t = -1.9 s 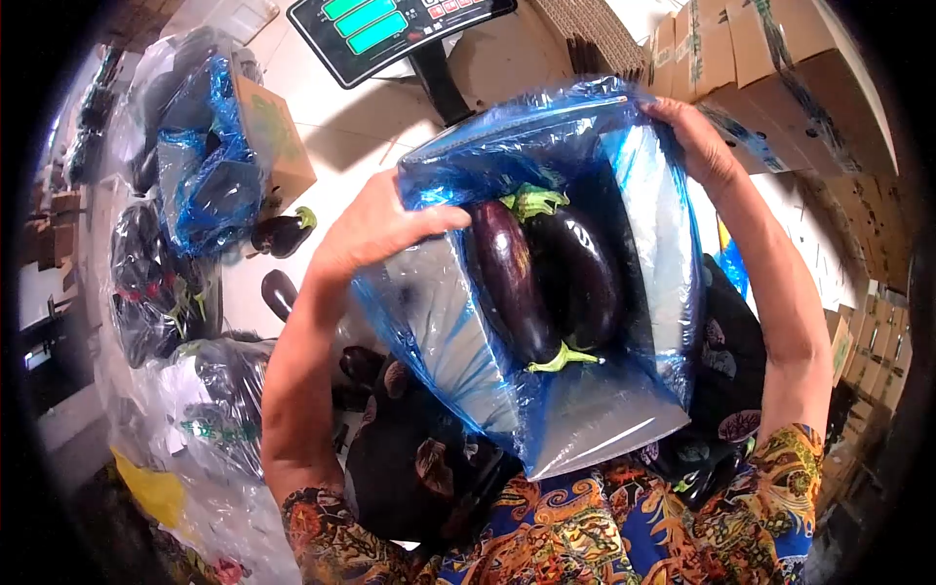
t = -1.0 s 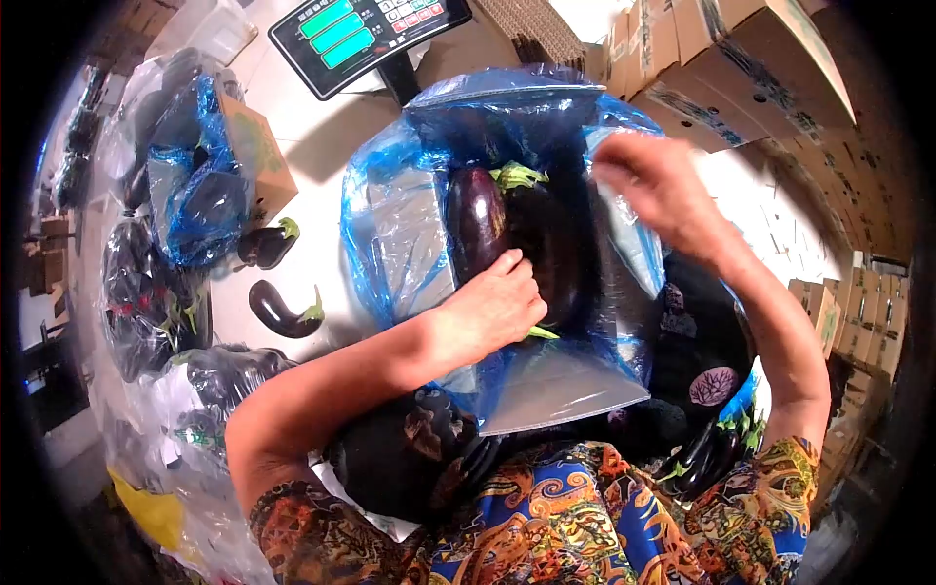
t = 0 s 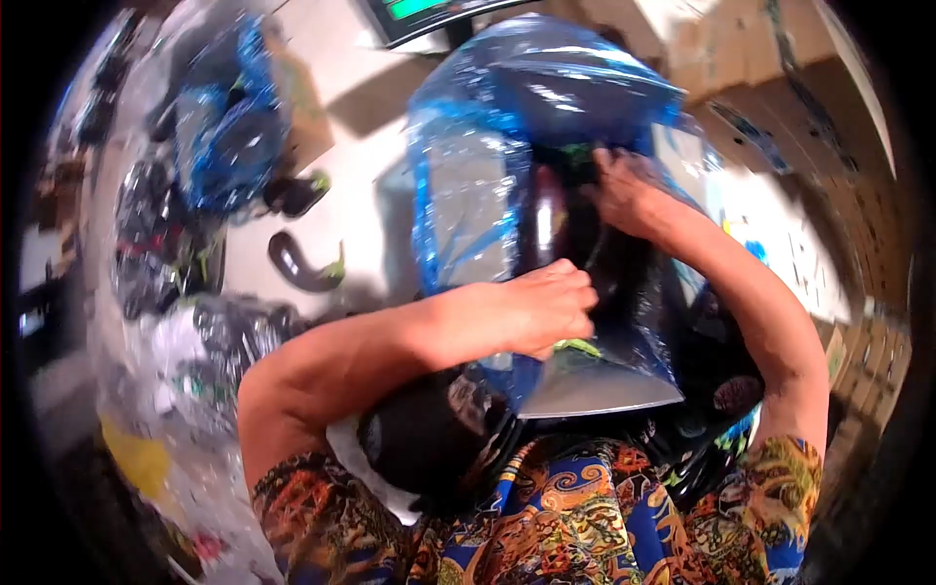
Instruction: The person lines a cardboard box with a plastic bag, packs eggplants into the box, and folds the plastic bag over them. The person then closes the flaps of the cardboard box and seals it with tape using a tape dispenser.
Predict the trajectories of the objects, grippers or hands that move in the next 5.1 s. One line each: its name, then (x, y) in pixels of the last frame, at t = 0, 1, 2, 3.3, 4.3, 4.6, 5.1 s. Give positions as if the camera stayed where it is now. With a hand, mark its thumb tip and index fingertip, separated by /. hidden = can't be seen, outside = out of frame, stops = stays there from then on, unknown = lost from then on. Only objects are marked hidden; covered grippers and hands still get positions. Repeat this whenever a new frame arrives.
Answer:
large eggplant with a hole: (372, 340) (372, 340) (319, 340) (285, 282) (627, 301) (586, 309) (612, 342)
left hand: (559, 348)/(583, 335) (427, 326)/(430, 330) (297, 370)/(332, 315) (113, 211)/(361, 112) (447, 349)/(435, 111) (410, 378)/(417, 164) (597, 400)/(369, 123)
right hand: (590, 197)/(596, 152) (673, 124)/(676, 103) (694, 201)/(696, 175) (417, 475)/(380, 274) (752, 306)/(606, 294) (711, 318)/(578, 284) (694, 388)/(577, 319)

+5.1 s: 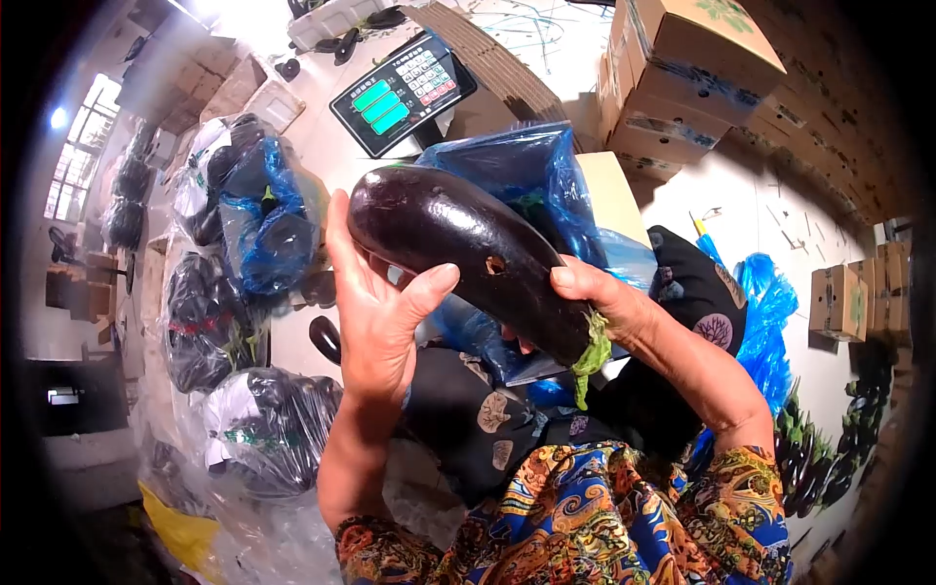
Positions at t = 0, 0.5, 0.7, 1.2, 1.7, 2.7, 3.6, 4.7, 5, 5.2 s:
blue plastic liner bag: (538, 227) (538, 227) (538, 227) (538, 227) (538, 227) (538, 227) (538, 227) (538, 227) (538, 227) (527, 265)
large eggplant with a hole: (475, 256) (554, 248) (675, 236) (794, 346) hidden hidden hidden hidden hidden hidden
small scarred eggplant: hidden hidden hidden hidden hidden hidden (406, 429) (346, 289) (418, 255) (473, 260)
left hand: (454, 269)/(354, 191) (474, 201)/(493, 185) (629, 149)/(627, 149) (782, 252)/(766, 234) (702, 234)/(695, 220) (405, 345)/(413, 341) (409, 425)/(402, 435) (312, 308)/(348, 294) (397, 255)/(416, 225) (464, 246)/(472, 238)
right hand: (555, 277)/(492, 279) (630, 287)/(547, 262) (736, 305)/(660, 244) (796, 369)/(781, 359) (835, 310)/(832, 307) (591, 267)/(592, 244) (575, 224)/(566, 186) (594, 178)/(588, 161) (583, 202)/(592, 164) (588, 243)/(596, 225)

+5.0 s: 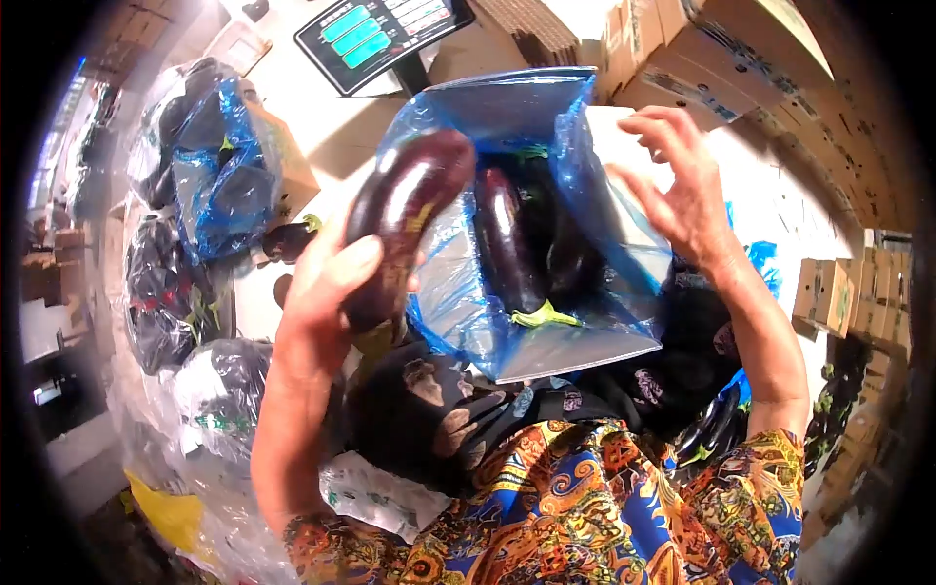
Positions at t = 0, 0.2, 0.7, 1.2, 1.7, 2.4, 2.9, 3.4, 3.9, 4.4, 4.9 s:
blue plastic liner bag: (519, 227) (522, 226) (543, 227) (543, 227) (543, 227) (543, 227) (543, 227) (543, 227) (531, 215) stops
long purple eggplant: (505, 241) (505, 241) (505, 241) (508, 239) (527, 229) (672, 190) (668, 193) (584, 138) (542, 271) (527, 238) (522, 237)
small scarred eggplant: (398, 227) (471, 230) (491, 218) (451, 193) (411, 189) (485, 212) (512, 215) (506, 206) (498, 193) stops
left hand: (371, 240)/(395, 185) (463, 221)/(468, 202) (501, 206)/(481, 182) (459, 189)/(456, 177) (407, 194)/(417, 176) (498, 214)/(461, 174) (510, 199)/(503, 159) (661, 191)/(584, 93) (524, 285)/(563, 182) (527, 264)/(561, 255) (504, 270)/(563, 247)
right hand: (613, 169)/(628, 125) (604, 214)/(614, 193) (717, 137)/(722, 116) (486, 234)/(520, 185) (536, 246)/(512, 184) (710, 146)/(667, 129) (700, 165)/(646, 127) (662, 108)/(589, 74) (628, 175)/(618, 162) (673, 157)/(675, 155) (650, 173)/(655, 172)

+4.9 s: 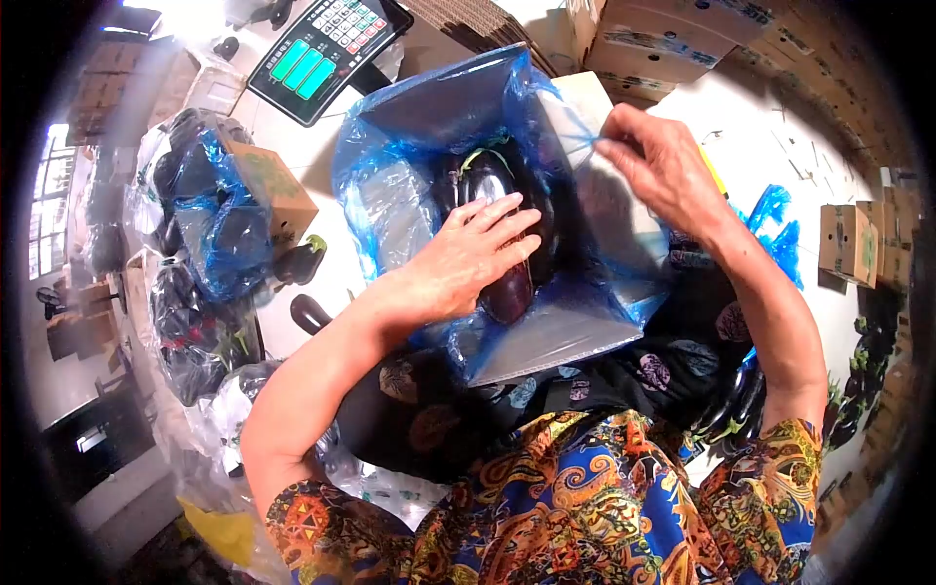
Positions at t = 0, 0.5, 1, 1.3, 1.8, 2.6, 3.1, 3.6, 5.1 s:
blue plastic liner bag: (497, 216) (463, 218) (488, 220) stops
long purple eggplant: (494, 234) (487, 239) (275, 283) (386, 327) hidden hidden hidden hidden hidden
curved dark eggplant: (541, 216) (541, 216) (541, 216) (525, 227) (519, 205) (655, 204) (674, 203) (681, 207) (634, 247)
small scarred eggplant: (457, 197) (457, 197) (457, 197) (457, 197) (457, 197) (488, 184) (540, 229) (545, 228) (539, 239)
short glossy eggplant: (503, 263) (503, 263) (503, 263) (503, 263) (503, 263) (503, 263) (503, 263) (503, 263) (479, 227)
left hand: (479, 272)/(535, 239) (489, 274)/(514, 245) (299, 314)/(279, 282) (402, 354)/(390, 337) (365, 319)/(353, 300) (467, 228)/(468, 163) (541, 290)/(572, 260) (556, 281)/(578, 265) (492, 160)/(491, 154)
right hand: (607, 146)/(615, 144) (550, 273)/(541, 262) (500, 226)/(499, 202) (528, 165)/(522, 150) (537, 151)/(518, 88) (640, 162)/(605, 119) (661, 172)/(623, 114) (682, 173)/(637, 114) (621, 249)/(579, 213)

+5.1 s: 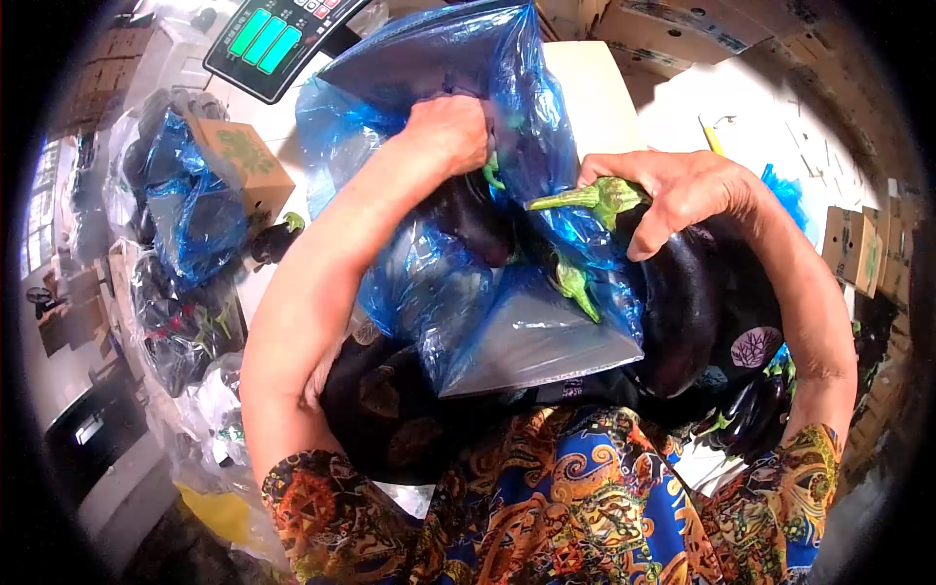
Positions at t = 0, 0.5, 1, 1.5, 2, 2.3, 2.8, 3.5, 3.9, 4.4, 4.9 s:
blue plastic liner bag: (468, 205) (468, 205) (467, 199) (460, 194) (468, 187) (489, 186) (470, 195) (504, 186) (520, 188) (511, 192) (509, 190)
curved dark eggplant: (676, 292) (692, 276) (679, 309) (698, 301) (695, 307) (715, 313) (722, 329) (729, 315) (734, 297) (726, 299) (726, 292)
small scarred eggplant: (544, 249) (544, 249) (544, 249) (544, 249) (544, 249) (544, 249) (545, 225) (545, 203) (519, 189) (520, 247) (508, 238)
short glossy eggplant: (471, 212) (470, 218) (467, 175) stops
left hand: (488, 135)/(486, 128) (472, 129)/(474, 106) (590, 141)/(579, 127) (560, 212)/(566, 181) (618, 158)/(607, 146) (577, 146)/(584, 124) (563, 261)/(581, 244) (540, 257)/(571, 235) (521, 217)/(533, 168) (536, 242)/(533, 208) (529, 248)/(527, 196)
right hand: (638, 257)/(591, 208) (678, 230)/(614, 167) (654, 281)/(580, 191) (684, 253)/(634, 172) (684, 284)/(621, 176) (739, 275)/(689, 185) (742, 337)/(666, 222) (766, 278)/(717, 203) (776, 250)/(731, 185) (771, 251)/(727, 181) (771, 241)/(727, 181)

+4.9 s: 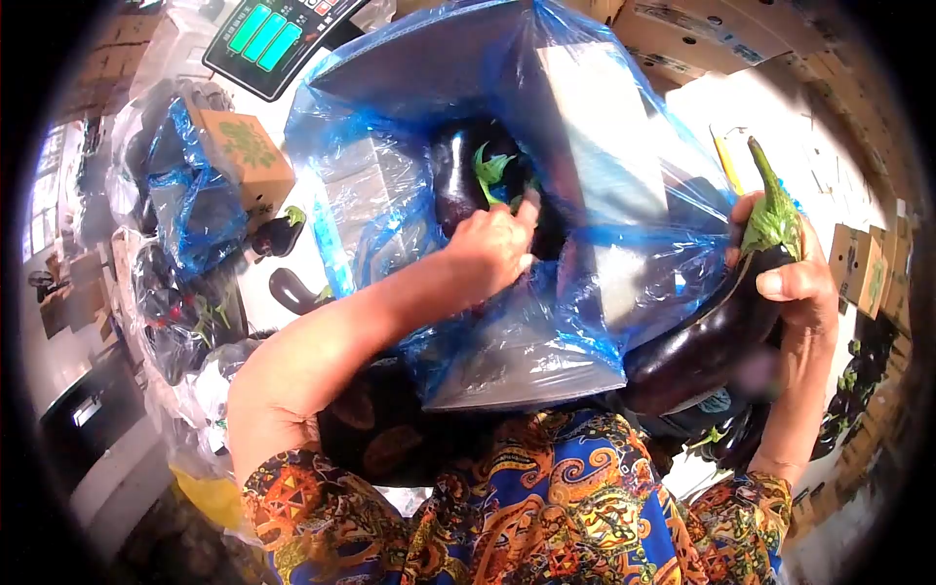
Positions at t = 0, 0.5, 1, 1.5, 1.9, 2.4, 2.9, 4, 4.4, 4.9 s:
blue plastic liner bag: (505, 205) (511, 199) (566, 205) (514, 207) (458, 214) (458, 214) (458, 214) (459, 204) (461, 213) (439, 207)
long purple eggplant: hidden hidden hidden hidden hidden hidden (428, 337) (260, 274) (474, 210) (453, 219)
curved dark eggplant: (720, 329) (762, 343) (499, 338) (542, 225) (530, 230) (522, 228) stops
small scarred eggplant: (505, 249) (513, 289) hidden hidden hidden hidden hidden hidden hidden hidden
left hand: (525, 259)/(526, 207) (755, 387)/(732, 237) (374, 395)/(459, 203) (578, 221)/(515, 185) (579, 224)/(545, 192) (358, 277)/(383, 235) (406, 396)/(402, 395) (220, 344)/(222, 227) (498, 191)/(437, 116) (458, 216)/(442, 178)
right hand: (772, 281)/(733, 209) (791, 277)/(754, 221) (764, 193)/(759, 196) (759, 171)/(753, 171) (788, 134)/(778, 125) (486, 377)/(469, 342) (749, 236)/(742, 226) (540, 223)/(528, 201) (678, 253)/(674, 254) (649, 381)/(639, 343)

